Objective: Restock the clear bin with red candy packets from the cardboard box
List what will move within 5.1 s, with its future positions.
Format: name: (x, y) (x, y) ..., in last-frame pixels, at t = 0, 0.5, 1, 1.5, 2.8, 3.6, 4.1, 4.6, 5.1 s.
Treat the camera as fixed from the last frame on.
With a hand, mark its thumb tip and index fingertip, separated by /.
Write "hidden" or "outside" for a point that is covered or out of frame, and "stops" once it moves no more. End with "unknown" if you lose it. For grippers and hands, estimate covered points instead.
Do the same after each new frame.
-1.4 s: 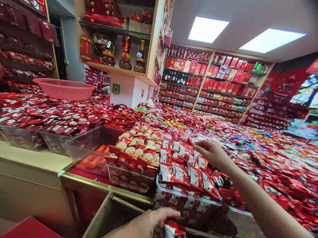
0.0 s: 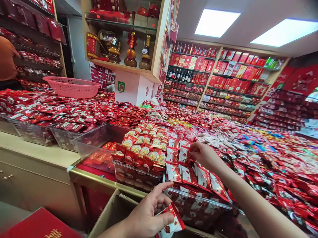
right hand: (192, 153)/(190, 150) (186, 150)/(185, 145) (196, 148)/(190, 149) (199, 152)/(194, 149) (211, 158)/(209, 158) (204, 155)/(206, 157) (193, 145)/(192, 144) (195, 144)/(194, 145) (193, 157)/(200, 157)

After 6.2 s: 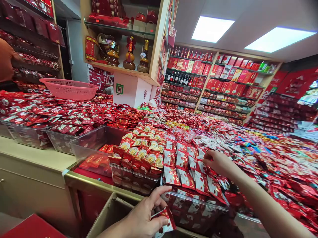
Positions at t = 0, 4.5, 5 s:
left hand: (164, 222)/(171, 190) (188, 230)/(195, 228) unknown

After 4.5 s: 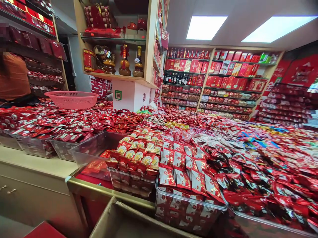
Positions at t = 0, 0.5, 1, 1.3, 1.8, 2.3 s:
red and white candy packet: hidden hidden (176, 237) (176, 231) (171, 236) (212, 158)

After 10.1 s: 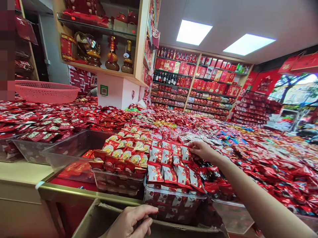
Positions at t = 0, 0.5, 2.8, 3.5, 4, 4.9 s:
red and white candy packet: hidden hidden outside (161, 227) (165, 205) (171, 174)
left hand: (149, 221)/(158, 213) (150, 222)/(158, 215) outside/(168, 218) (163, 236)/(161, 206) (153, 227)/(161, 214) outside/(162, 229)
right hand: (189, 150)/(188, 150) (187, 155)/(188, 154) outside outside/(173, 235) unknown

